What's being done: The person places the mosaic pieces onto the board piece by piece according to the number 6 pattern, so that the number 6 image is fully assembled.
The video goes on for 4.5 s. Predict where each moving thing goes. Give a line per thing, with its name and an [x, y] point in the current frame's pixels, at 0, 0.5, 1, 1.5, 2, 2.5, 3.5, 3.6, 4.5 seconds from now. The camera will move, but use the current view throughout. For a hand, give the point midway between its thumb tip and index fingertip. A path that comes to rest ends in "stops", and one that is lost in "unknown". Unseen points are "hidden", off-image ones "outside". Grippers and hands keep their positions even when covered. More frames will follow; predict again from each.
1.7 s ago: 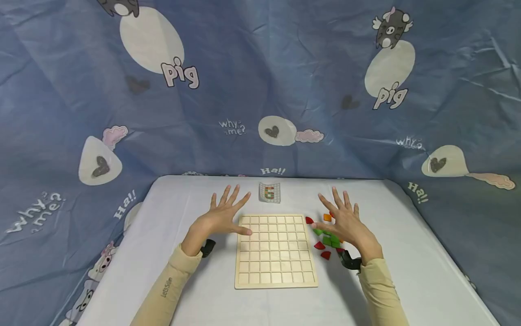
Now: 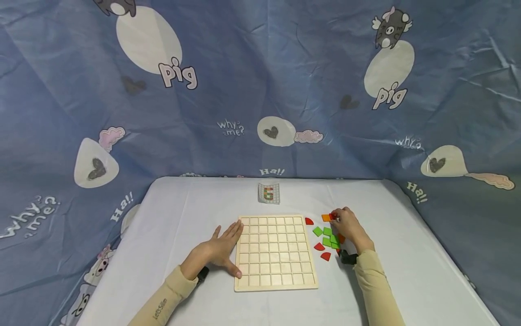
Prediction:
red quarter-circle mosaic piece: [333, 216] [334, 219] [336, 219] [341, 217] [339, 218] [338, 213] [312, 213] [307, 215] [283, 227]
right hand: [325, 219] [328, 221] [328, 222] [332, 219] [332, 219] [331, 216] [306, 213] [302, 213] [277, 227]

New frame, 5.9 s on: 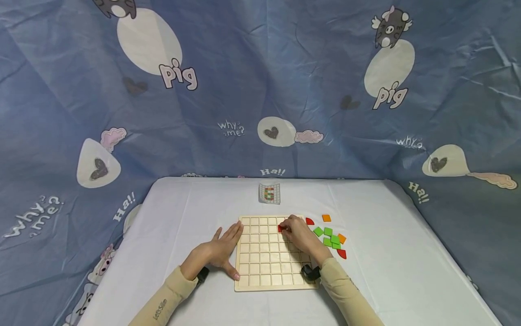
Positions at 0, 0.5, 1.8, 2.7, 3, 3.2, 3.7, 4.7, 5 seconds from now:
orange square mosaic piece: [326, 218] [326, 218] [326, 218] [326, 218] [327, 217] [326, 214] [316, 211] [279, 224] [274, 228]
right hand: [275, 229] [277, 229] [321, 214] [322, 220] [322, 219] [321, 216] [311, 212] [274, 224] [270, 228]

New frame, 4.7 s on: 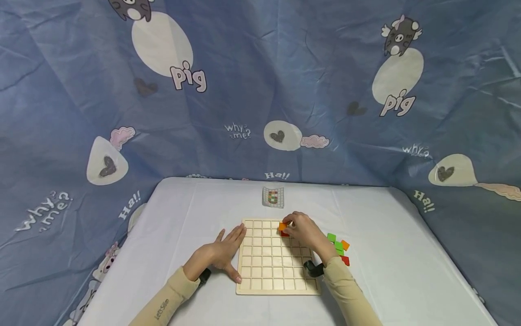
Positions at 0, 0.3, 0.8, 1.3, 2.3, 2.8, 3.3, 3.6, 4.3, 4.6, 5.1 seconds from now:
right hand: [277, 228] [273, 231] [270, 232] [270, 233] [277, 226] [306, 218] [307, 225] [306, 227] [309, 226] stops

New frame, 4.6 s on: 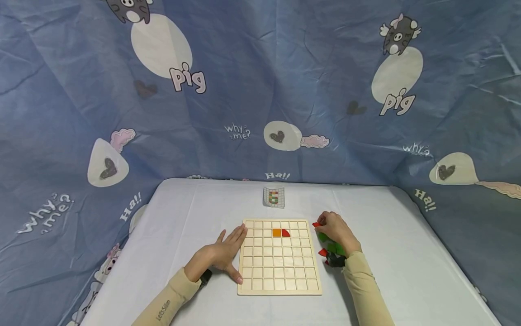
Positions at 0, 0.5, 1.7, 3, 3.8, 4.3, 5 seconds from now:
red quarter-circle mosaic piece: [317, 225] [316, 222] [284, 226] [268, 232] stops
right hand: [311, 227] [311, 224] [279, 227] [262, 233] [261, 234] [262, 235] [286, 230]

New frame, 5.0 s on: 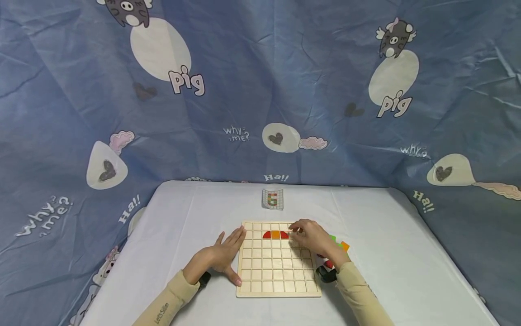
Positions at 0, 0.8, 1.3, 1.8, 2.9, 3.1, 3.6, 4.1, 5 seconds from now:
green square mosaic piece: [321, 238] [321, 238] [318, 236] [317, 240] [298, 232] [288, 233] [271, 239] [266, 243] [266, 244]
right hand: [285, 232] [314, 240] [313, 237] [312, 240] [292, 233] [283, 234] [266, 240] [261, 244] [261, 244]

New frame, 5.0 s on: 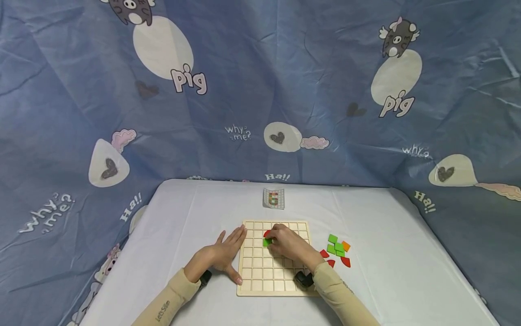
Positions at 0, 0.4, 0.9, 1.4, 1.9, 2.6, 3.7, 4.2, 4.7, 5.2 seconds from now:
orange square mosaic piece: [347, 246] [347, 246] [347, 246] [346, 246] [346, 246] [347, 245] [305, 234] [281, 244] [268, 251] [267, 252]
right hand: [262, 243] [266, 242] [296, 239] [326, 242] [340, 247] [341, 247] [301, 236] [277, 244] [263, 251] [263, 252]

